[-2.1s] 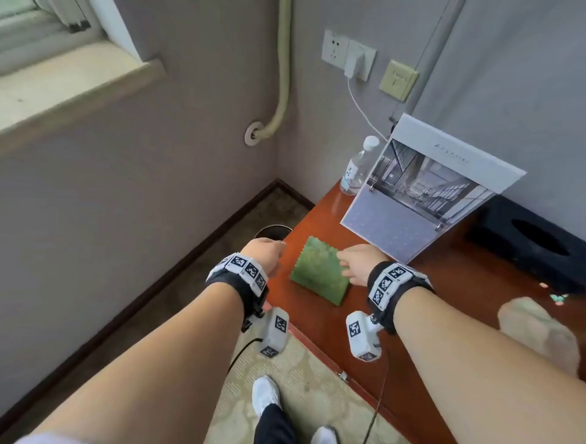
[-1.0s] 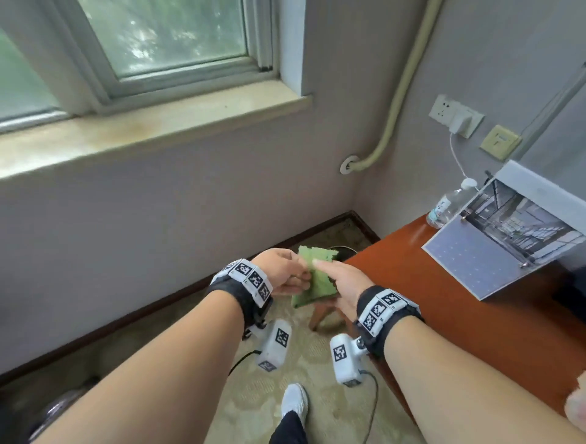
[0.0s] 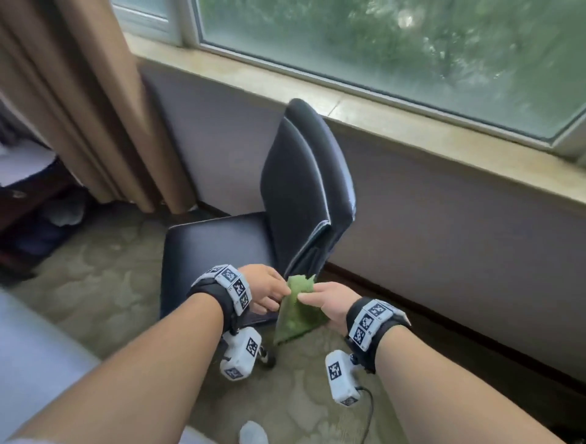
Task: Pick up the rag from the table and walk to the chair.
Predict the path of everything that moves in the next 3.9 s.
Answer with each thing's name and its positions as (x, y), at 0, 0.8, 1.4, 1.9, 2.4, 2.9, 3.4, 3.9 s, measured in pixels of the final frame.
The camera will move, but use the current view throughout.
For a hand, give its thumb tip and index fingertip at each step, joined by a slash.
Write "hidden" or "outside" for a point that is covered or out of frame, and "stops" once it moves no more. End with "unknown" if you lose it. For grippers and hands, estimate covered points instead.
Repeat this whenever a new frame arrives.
green rag: (297, 310) (207, 235) (220, 202) (225, 214) (230, 266) (211, 318) (157, 339) (168, 343)
left hand: (288, 293)/(288, 292) (194, 223)/(194, 218) (210, 191)/(207, 191) (219, 199)/(213, 187) (234, 245)/(230, 241) (214, 297)/(213, 294) (146, 350)/(176, 326) (179, 333)/(176, 340)
right hand: (298, 299)/(295, 299) (204, 224)/(201, 226) (221, 189)/(222, 195) (229, 211)/(241, 214) (237, 266)/(242, 267) (229, 316)/(230, 311) (191, 335)/(192, 325) (192, 340)/(198, 328)

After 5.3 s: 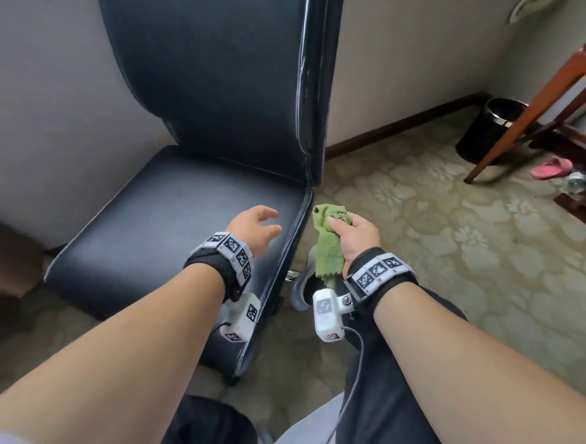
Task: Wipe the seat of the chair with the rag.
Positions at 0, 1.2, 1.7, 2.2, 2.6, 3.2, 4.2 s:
green rag: (329, 240) (310, 203) (308, 206) (315, 199) (303, 210) (308, 216) (319, 233)
black leather swivel chair: (206, 179) (206, 179) (206, 179) (206, 179) (206, 179) (206, 179) (220, 185)
left hand: (279, 225)/(279, 213) (294, 215)/(286, 191) (293, 215)/(285, 191) (291, 210)/(287, 193) stops
right hand: (324, 219)/(325, 216) (316, 196)/(309, 191) (311, 202)/(303, 198) (319, 175)/(319, 174) (302, 201)/(297, 202) (305, 201)/(301, 198) (309, 214)/(304, 212)

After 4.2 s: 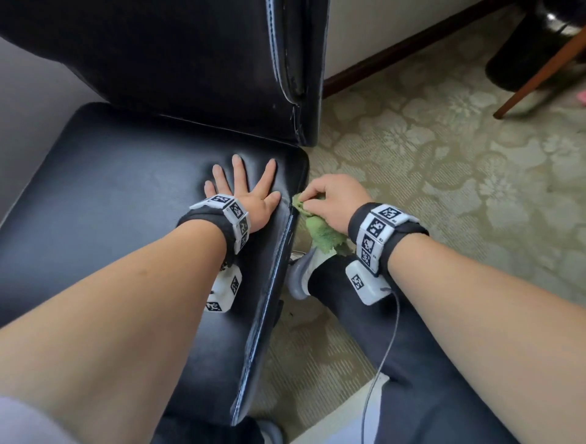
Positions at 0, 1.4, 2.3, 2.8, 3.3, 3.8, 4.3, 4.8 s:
green rag: (320, 227) (303, 239) (292, 239) (296, 241) (296, 227) (273, 216) (282, 211) (294, 250)
black leather swivel chair: (169, 165) (165, 172) (162, 169) (161, 167) (148, 182) (148, 187) (151, 193) (146, 191)
left hand: (276, 191)/(272, 164) (268, 203)/(255, 173) (268, 192)/(251, 165) (269, 193)/(252, 166) (259, 233)/(245, 200) (264, 234)/(240, 199) (263, 230)/(240, 197) (264, 224)/(238, 193)
right hand: (305, 201)/(298, 198) (285, 217)/(277, 212) (280, 217)/(279, 216) (285, 222)/(280, 217) (295, 224)/(301, 194) (277, 232)/(269, 227) (280, 223)/(277, 218) (291, 246)/(281, 246)

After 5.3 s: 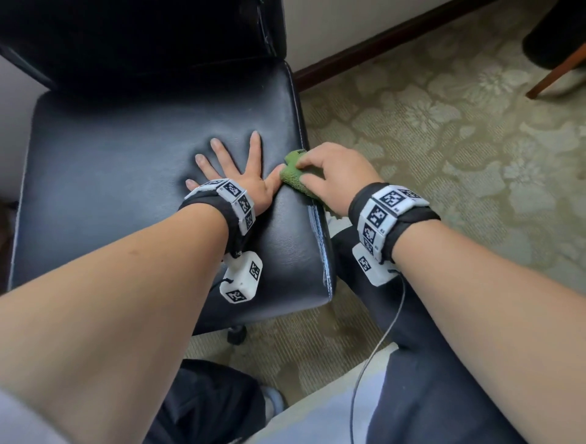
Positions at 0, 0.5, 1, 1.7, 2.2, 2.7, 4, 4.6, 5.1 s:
green rag: (294, 172) (312, 206) (333, 224) (315, 246) (330, 245) (377, 206) (360, 243) (361, 237) (334, 241)
black leather swivel chair: (160, 133) (165, 131) (164, 130) (159, 147) (153, 144) (151, 146) (158, 147) (163, 144) (170, 138)
left hand: (284, 165)/(253, 136) (284, 168)/(253, 138) (285, 168)/(255, 137) (288, 226)/(273, 190) (298, 211)/(277, 178) (308, 187)/(281, 159) (307, 186)/(279, 157) (307, 187)/(280, 159) (302, 208)/(279, 176)
right hand: (299, 174)/(294, 165) (314, 199)/(307, 192) (328, 205)/(322, 196) (317, 245)/(299, 236) (320, 233)/(319, 224) (382, 188)/(383, 175) (369, 228)/(369, 219) (366, 222)/(370, 226) (345, 249)/(328, 244)

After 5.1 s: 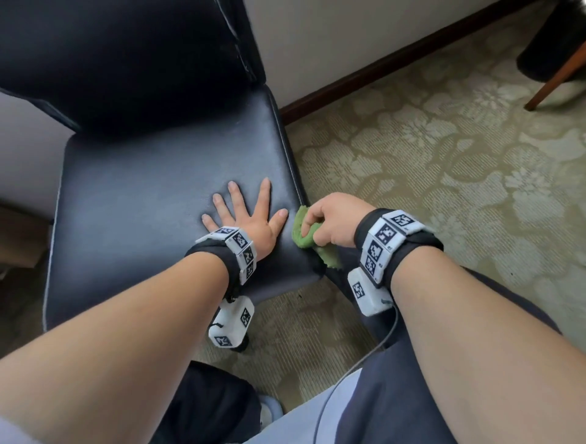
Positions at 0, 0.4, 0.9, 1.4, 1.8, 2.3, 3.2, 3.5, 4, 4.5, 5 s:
green rag: (308, 235) (290, 237) (296, 267) (302, 288) (278, 225) (239, 178) (252, 117) (262, 127) (162, 206) (229, 239) (253, 191)
black leather swivel chair: (169, 151) (178, 159) (170, 158) (164, 161) (171, 154) (167, 152) (162, 132) (150, 131) (148, 142) (134, 148) (120, 154)
left hand: (284, 209)/(264, 183) (257, 222)/(256, 195) (266, 211)/(258, 184) (260, 265)/(258, 227) (247, 215)/(239, 185) (251, 201)/(235, 162) (231, 174)/(217, 128) (232, 175)/(212, 132) (123, 205)/(102, 189) (166, 267)/(147, 212) (161, 240)/(163, 212)
right hand: (318, 243)/(303, 238) (289, 223)/(276, 222) (300, 258)/(305, 252) (303, 286)/(312, 287) (285, 218)/(276, 206) (244, 180)/(245, 173) (248, 100)/(242, 96) (268, 114)/(257, 113) (172, 203)/(171, 203) (238, 224)/(235, 218) (245, 185)/(251, 177)

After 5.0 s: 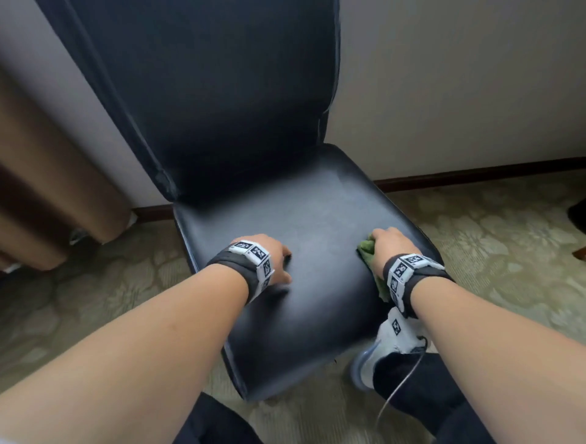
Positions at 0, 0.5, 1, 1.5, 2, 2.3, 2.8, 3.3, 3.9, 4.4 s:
green rag: (370, 259) (357, 260) (295, 244) (278, 178) (264, 146) (260, 154) (249, 170) (263, 159) (275, 177) (267, 159)
black leather swivel chair: (270, 192) (250, 193) (225, 198) (221, 195) (224, 185) (224, 185) (224, 185) (224, 185) (238, 190) (232, 187)
left hand: (291, 275)/(290, 250) (278, 259)/(274, 234) (186, 262)/(175, 251) (260, 206)/(246, 194) (284, 208)/(260, 174) (285, 211)/(263, 176) (285, 210)/(265, 174) (285, 209)/(263, 172) (262, 247)/(255, 209) (276, 209)/(271, 192)
right hand: (366, 252)/(370, 247) (347, 250)/(354, 245) (300, 225)/(295, 216) (287, 172)/(283, 164) (264, 152)/(264, 154) (257, 151)/(262, 157) (249, 167)/(253, 168) (260, 150)/(258, 151) (274, 186)/(273, 182) (260, 159)/(263, 154)

